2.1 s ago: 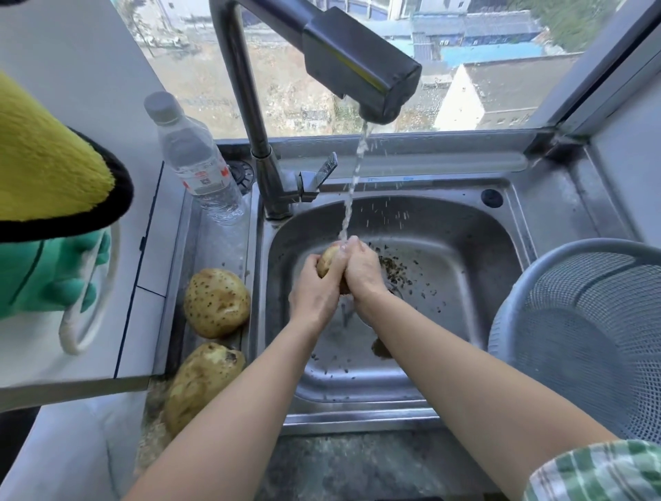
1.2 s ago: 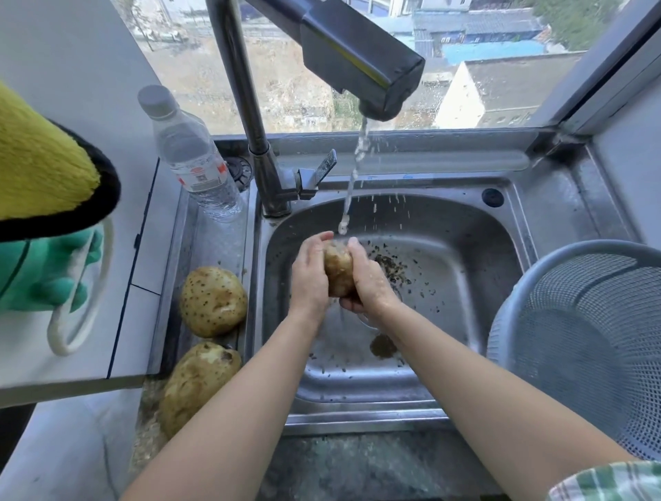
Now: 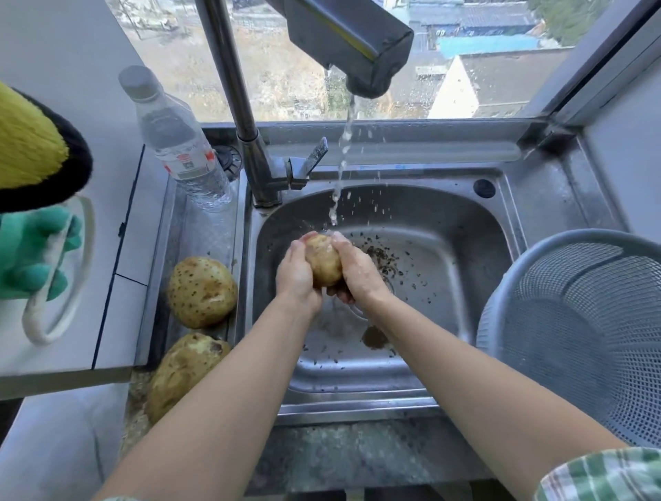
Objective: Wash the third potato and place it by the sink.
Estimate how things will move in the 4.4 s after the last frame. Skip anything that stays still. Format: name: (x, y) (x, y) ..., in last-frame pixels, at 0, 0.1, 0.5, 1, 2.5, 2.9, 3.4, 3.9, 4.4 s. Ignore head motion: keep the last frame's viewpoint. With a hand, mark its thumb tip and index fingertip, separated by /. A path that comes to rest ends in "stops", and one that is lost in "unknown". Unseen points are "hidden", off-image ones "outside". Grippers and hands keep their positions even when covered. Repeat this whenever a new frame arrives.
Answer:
left hand: (300, 240)/(319, 235) (315, 242)/(321, 231) (324, 241)/(325, 238) (303, 245)/(322, 251) (299, 260)/(316, 263) (340, 247)/(335, 264) (296, 262)/(316, 268) (290, 245)/(332, 277) (331, 235)/(331, 232)
right hand: (337, 230)/(324, 265) (346, 225)/(330, 261) (346, 233)/(331, 268) (345, 243)/(330, 251) (319, 244)/(312, 234) (343, 242)/(326, 240) (318, 246)/(311, 243) (315, 244)/(313, 237) (335, 236)/(316, 261)

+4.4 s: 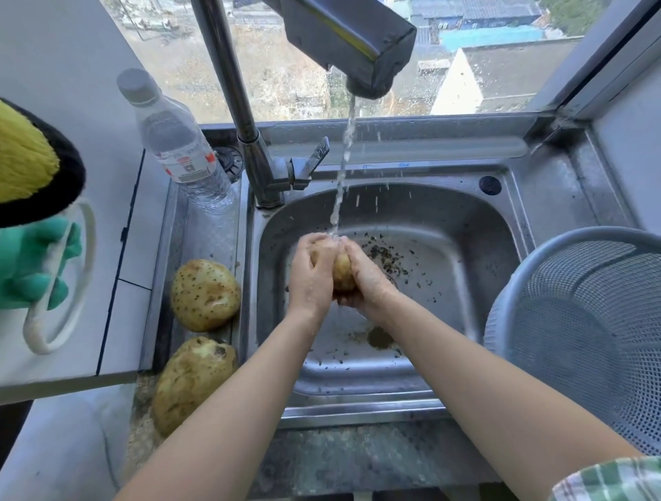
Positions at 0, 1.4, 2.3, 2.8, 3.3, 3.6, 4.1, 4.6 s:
small round yellow-brown potato: (337, 265) (337, 254) (321, 260) (332, 267) (332, 261) (326, 262) (322, 264) (326, 258)
left hand: (334, 236)/(334, 233) (348, 246)/(335, 229) (295, 238)/(312, 242) (317, 235)/(328, 241) (310, 236)/(329, 231) (297, 239)/(322, 235) (293, 241)/(314, 251) (295, 242)/(315, 250)
right hand: (338, 237)/(320, 262) (357, 225)/(326, 262) (305, 266)/(296, 256) (333, 234)/(323, 266) (335, 235)/(328, 255) (338, 238)/(331, 249) (328, 244)/(322, 237) (338, 232)/(331, 235)

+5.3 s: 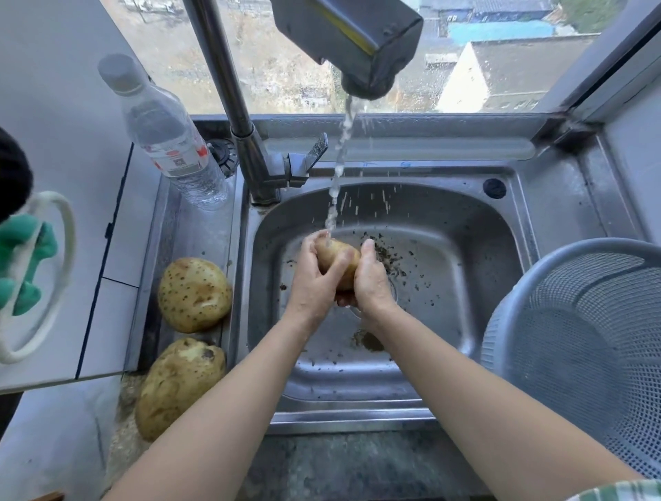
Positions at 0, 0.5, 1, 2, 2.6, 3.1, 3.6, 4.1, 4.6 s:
small round yellow-brown potato: (338, 262) (327, 257) (324, 263) (309, 268) (318, 272) (333, 257) (344, 250) stops
left hand: (348, 243)/(337, 234) (332, 239)/(326, 236) (307, 247)/(319, 248) (287, 241)/(317, 257) (289, 245)/(318, 261) (341, 236)/(333, 248) (329, 245)/(341, 247) (322, 239)/(336, 238) (326, 232)/(332, 244)
right hand: (367, 239)/(332, 269) (348, 226)/(326, 239) (326, 233)/(318, 243) (310, 242)/(300, 235) (308, 235)/(303, 244) (353, 221)/(328, 232) (365, 214)/(339, 224) (365, 208)/(340, 219) (366, 214)/(340, 222)

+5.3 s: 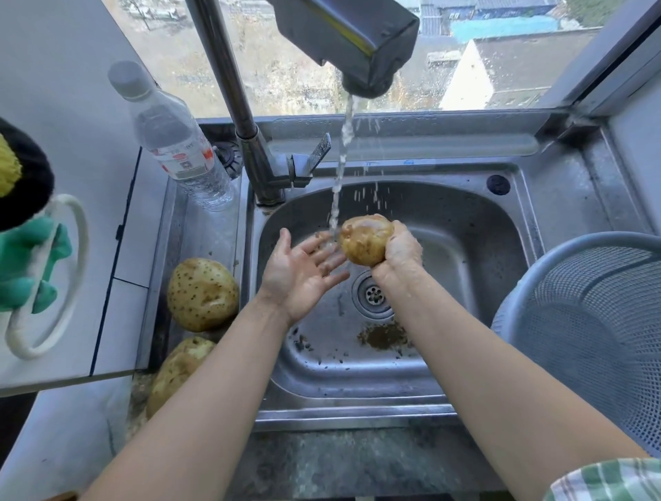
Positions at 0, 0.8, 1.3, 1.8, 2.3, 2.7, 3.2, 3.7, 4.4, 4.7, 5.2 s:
small round yellow-brown potato: (366, 240) (379, 253) (331, 254) (322, 259) (318, 261) (315, 265) (315, 264) (316, 264) (296, 281) (299, 280) (328, 257)
left hand: (287, 229)/(334, 238) (338, 217)/(353, 229) (325, 227)/(324, 233) (298, 243)/(321, 243) (290, 240)/(314, 242) (292, 237)/(318, 241) (293, 231)/(322, 235) (299, 238)/(327, 243) (263, 257)/(275, 265) (266, 255)/(280, 262) (299, 230)/(322, 245)
right hand: (392, 221)/(378, 222) (406, 236)/(389, 233) (332, 223)/(328, 226) (325, 228)/(308, 235) (322, 230)/(312, 243) (317, 230)/(313, 234) (307, 232)/(303, 232) (323, 227)/(317, 246) (329, 226)/(315, 231) (310, 213)/(292, 213) (322, 226)/(318, 246)

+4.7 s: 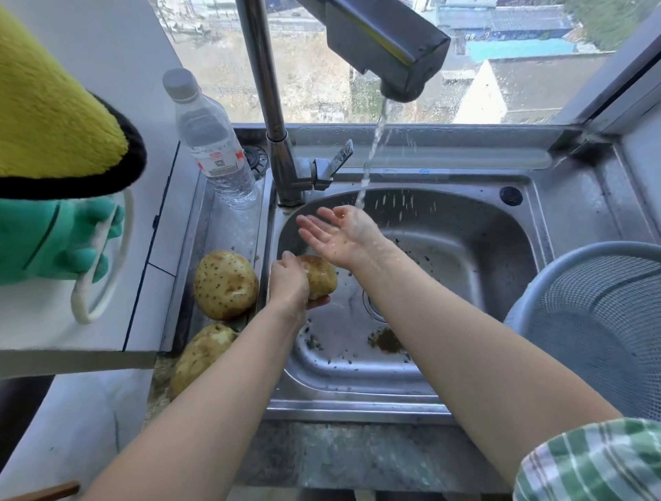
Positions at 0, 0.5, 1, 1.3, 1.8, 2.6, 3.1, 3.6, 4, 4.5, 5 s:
small round yellow-brown potato: (315, 278) (344, 256) (374, 255) (341, 250) (338, 250) (342, 247) (353, 244) (346, 248) (345, 244) (346, 252) (343, 250)
left hand: (285, 252)/(297, 260) (318, 229)/(338, 245) (329, 212)/(350, 224) (332, 220)/(344, 228) (307, 227)/(331, 238) (321, 233)/(341, 265) (323, 221)/(333, 248) (329, 223)/(347, 225) (332, 221)/(340, 214) (330, 230)/(357, 246) (329, 225)/(362, 264)
right hand: (329, 213)/(312, 213) (340, 226)/(335, 246) (396, 230)/(380, 246) (341, 220)/(341, 247) (332, 227)/(337, 238) (325, 223)/(325, 224) (369, 210)/(352, 228) (359, 216)/(341, 238) (356, 215)/(350, 219) (340, 222)/(335, 224) (352, 207)/(338, 211)

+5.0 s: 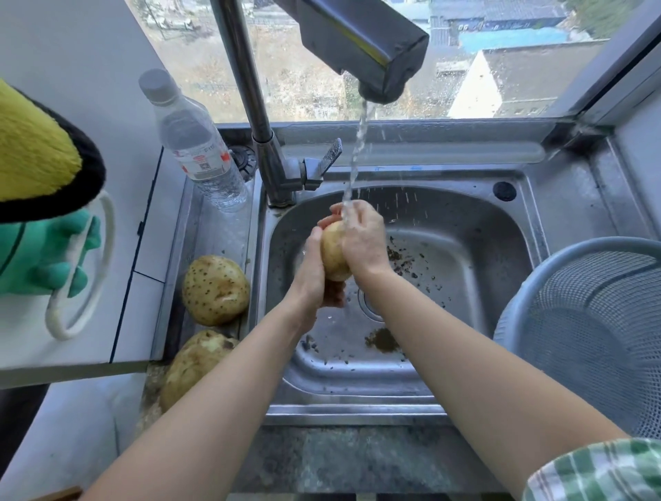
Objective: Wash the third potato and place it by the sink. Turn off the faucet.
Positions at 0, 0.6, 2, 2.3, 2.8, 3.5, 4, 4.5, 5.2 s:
small round yellow-brown potato: (336, 251) (339, 256) (273, 230) (239, 232) (241, 222) (227, 228) stops
chrome faucet lever handle: (327, 160) (327, 160) (327, 160) (327, 160) (327, 160) (330, 154) (328, 159) (307, 161) (316, 155)
left hand: (320, 226)/(354, 266) (343, 233)/(348, 252) (226, 219)/(228, 200) (193, 231)/(204, 225) (223, 218)/(236, 205) (280, 161)/(252, 137) (273, 174)/(255, 139) (269, 179)/(249, 138) (267, 192)/(252, 168)
right hand: (343, 207)/(329, 212) (348, 220)/(331, 226) (255, 216)/(284, 216) (217, 225)/(251, 212) (252, 230)/(266, 210) (318, 159)/(323, 161) (329, 157)/(324, 164) (312, 160)/(311, 169) (320, 175)/(336, 168)

